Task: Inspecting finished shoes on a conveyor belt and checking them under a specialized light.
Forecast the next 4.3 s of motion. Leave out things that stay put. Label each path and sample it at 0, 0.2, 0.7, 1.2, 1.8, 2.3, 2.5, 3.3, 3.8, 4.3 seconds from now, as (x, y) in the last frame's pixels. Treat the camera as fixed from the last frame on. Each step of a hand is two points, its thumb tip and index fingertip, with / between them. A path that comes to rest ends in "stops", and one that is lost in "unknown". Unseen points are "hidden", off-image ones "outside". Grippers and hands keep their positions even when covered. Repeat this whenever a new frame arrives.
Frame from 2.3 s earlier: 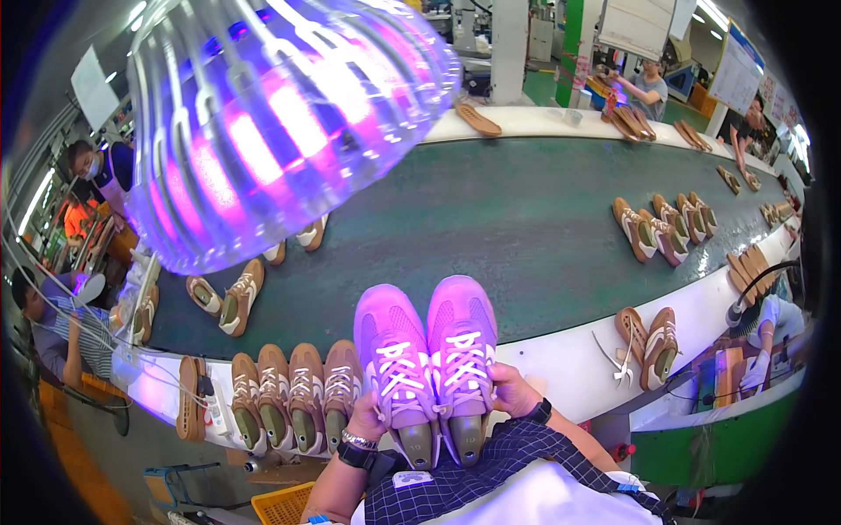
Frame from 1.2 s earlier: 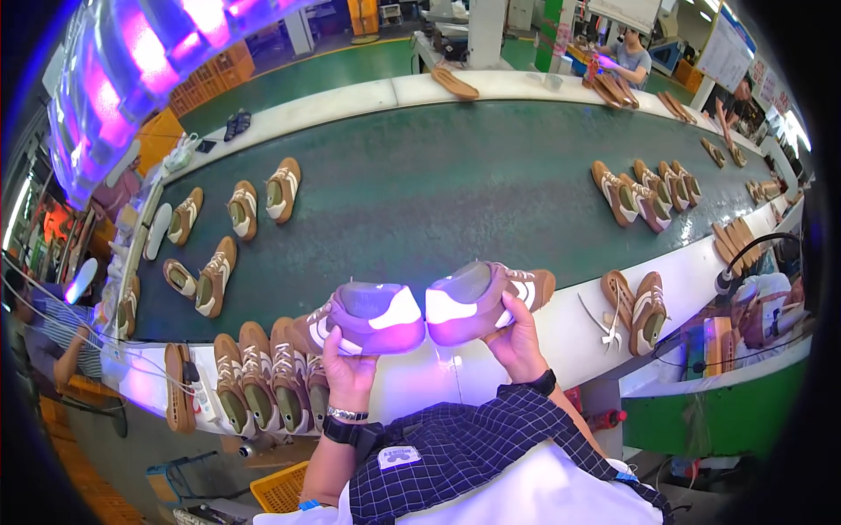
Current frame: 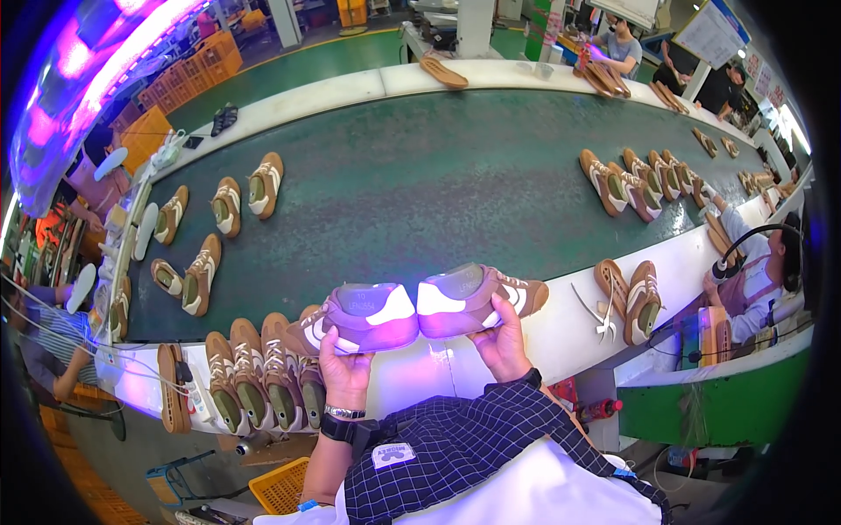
brown sneaker with white laces: (355, 319) (354, 319) (350, 322) (351, 325) (323, 264) (313, 254) stops
brown sneaker with white laces: (480, 299) (480, 300) (482, 302) (483, 301) (484, 326) (461, 304) (393, 222) (341, 175) stops
brown sneaker with white laces: (603, 182) (603, 182) (603, 182) (603, 182) (603, 182) (603, 182) (603, 182) (581, 193) (572, 195) (570, 202)
brown sneaker with white laces: (310, 377) (310, 377) (310, 377) (310, 377) (322, 358) (327, 349) (329, 347) hidden hidden hidden
left hand: (332, 327)/(341, 313) (332, 328)/(342, 313) (331, 328)/(339, 314) (334, 330)/(337, 316) (295, 258)/(318, 254) (312, 341)/(303, 334) (316, 350)/(305, 342) (312, 348)/(305, 339) (314, 358)/(303, 349) (316, 363)/(304, 351)

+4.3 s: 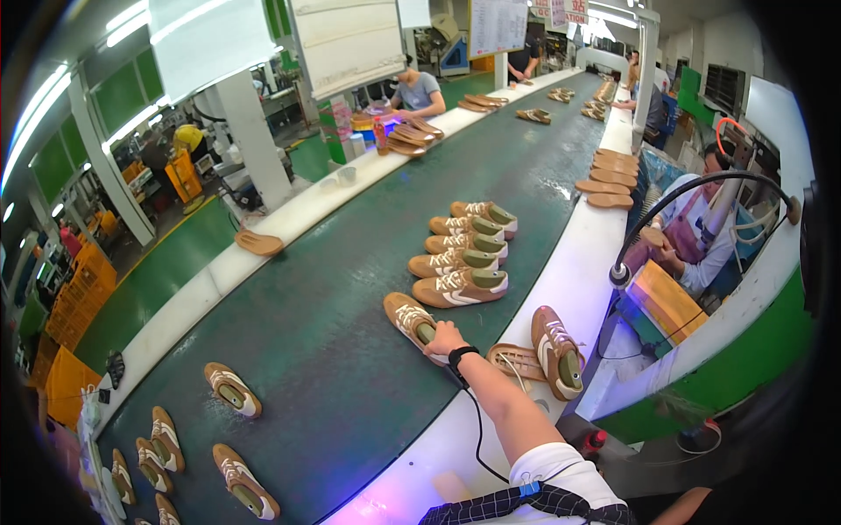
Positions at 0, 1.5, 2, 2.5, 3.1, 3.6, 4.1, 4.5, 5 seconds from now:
brown sneaker with white laces: (418, 327) outside outside outside outside outside outside outside outside
brown sneaker with white laces: hidden hidden hidden (297, 506) (312, 514) outside outside stops
right hand: (425, 352)/(438, 331) (416, 494)/(382, 466) (414, 493)/(378, 463) (419, 495)/(379, 467) (421, 497)/(381, 470) outside/(370, 495) outside/(353, 511) stops

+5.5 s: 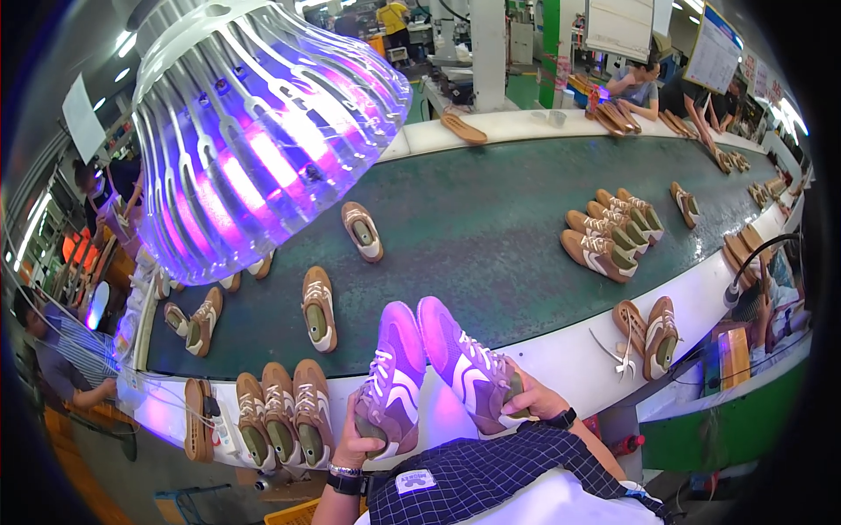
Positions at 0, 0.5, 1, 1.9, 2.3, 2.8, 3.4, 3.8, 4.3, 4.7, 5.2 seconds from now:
brown sneaker with white laces: (468, 366) (467, 330) (455, 343) (507, 326) (509, 342) (513, 345) stops
brown sneaker with white laces: (392, 383) (387, 354) (400, 376) (375, 364) (387, 366) (391, 366) (388, 366) (387, 370) (397, 366) (394, 367) (384, 373)
left hand: (381, 443)/(369, 388) (362, 429)/(370, 372) (386, 416)/(391, 367) (352, 366)/(361, 343) (358, 371)/(369, 357) (363, 371)/(375, 359) (363, 369)/(373, 356) (363, 370)/(372, 357) (368, 370)/(381, 358) (368, 370)/(381, 358) (365, 372)/(373, 360)
right hand: (505, 409)/(486, 360) (510, 399)/(487, 331) (491, 399)/(472, 339) (522, 327)/(507, 312) (514, 344)/(504, 334) (516, 346)/(506, 336) (515, 348)/(506, 337) (516, 350)/(512, 332) (519, 342)/(506, 335) (518, 347)/(508, 337) (518, 351)/(513, 334)

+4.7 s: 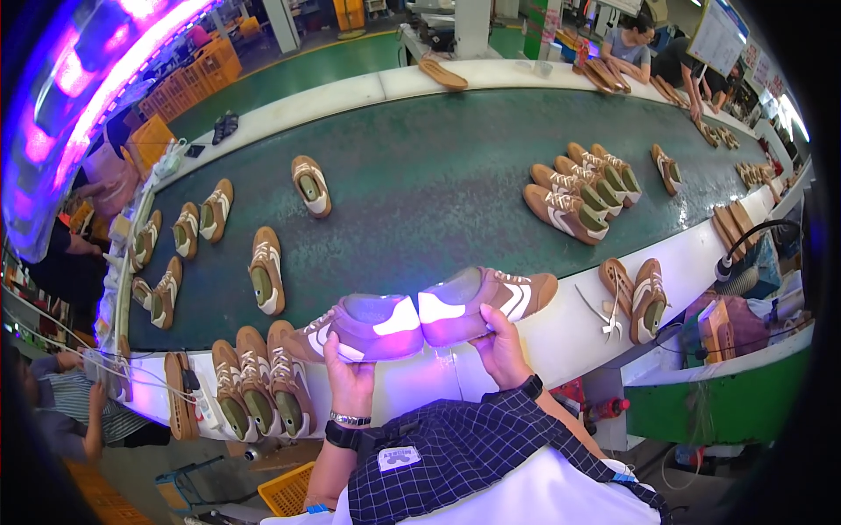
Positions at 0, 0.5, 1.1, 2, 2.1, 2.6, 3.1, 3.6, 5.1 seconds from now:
brown sneaker with white laces: (485, 304) (486, 303) (462, 322) (439, 351) (439, 353) (439, 348) (446, 309) (475, 307) (495, 307)
brown sneaker with white laces: (356, 328) (344, 335) (361, 360) (347, 383) stops
brown sneaker with white laces: (289, 379) (289, 379) (289, 379) (289, 379) (289, 379) (303, 374) (329, 348) (391, 309) (363, 329)
left hand: (329, 332)/(343, 319) (325, 334)/(335, 321) (338, 351)/(351, 338) (317, 385)/(293, 377) (310, 387)/(281, 380) (331, 394)/(291, 387) (324, 408)/(325, 352) (368, 379)/(357, 312) (347, 335)/(351, 318)
right hand: (486, 307)/(476, 296) (484, 311)/(481, 292) (473, 322)/(458, 305) (450, 345)/(430, 334) (449, 346)/(430, 334) (454, 354)/(434, 343) (483, 330)/(429, 328) (506, 335)/(459, 324) (501, 311)/(486, 298)

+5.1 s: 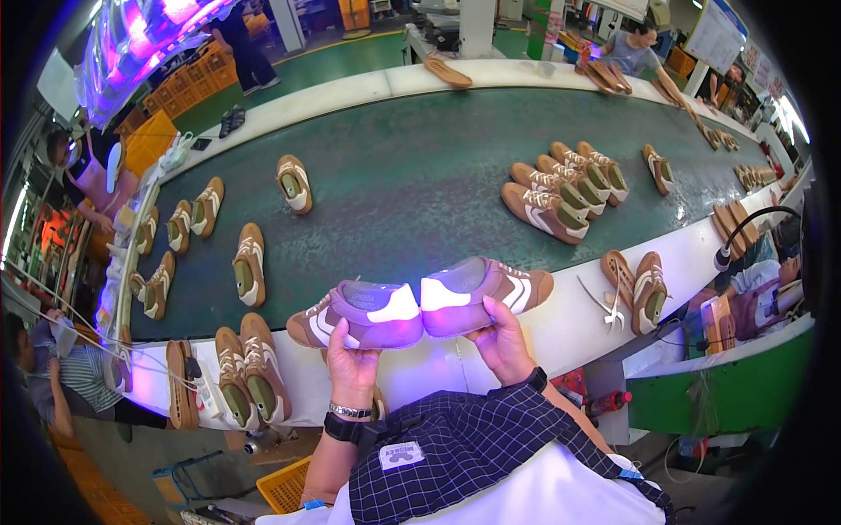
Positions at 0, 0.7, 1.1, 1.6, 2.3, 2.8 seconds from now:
brown sneaker with white laces: (484, 295) (490, 297) (488, 301) (469, 314) (447, 327) (451, 332)
brown sneaker with white laces: (357, 315) (354, 317) (370, 321) (306, 363) stops
left hand: (343, 320)/(346, 305) (346, 320)/(349, 303) (347, 321)/(351, 303) (289, 362)/(309, 348) (312, 393)/(329, 384) (250, 403)/(237, 403)
right hand: (489, 298)/(475, 287) (491, 302)/(478, 290) (505, 301)/(487, 287) (486, 300)/(457, 309) (465, 311)/(437, 320) (465, 319)/(440, 323)

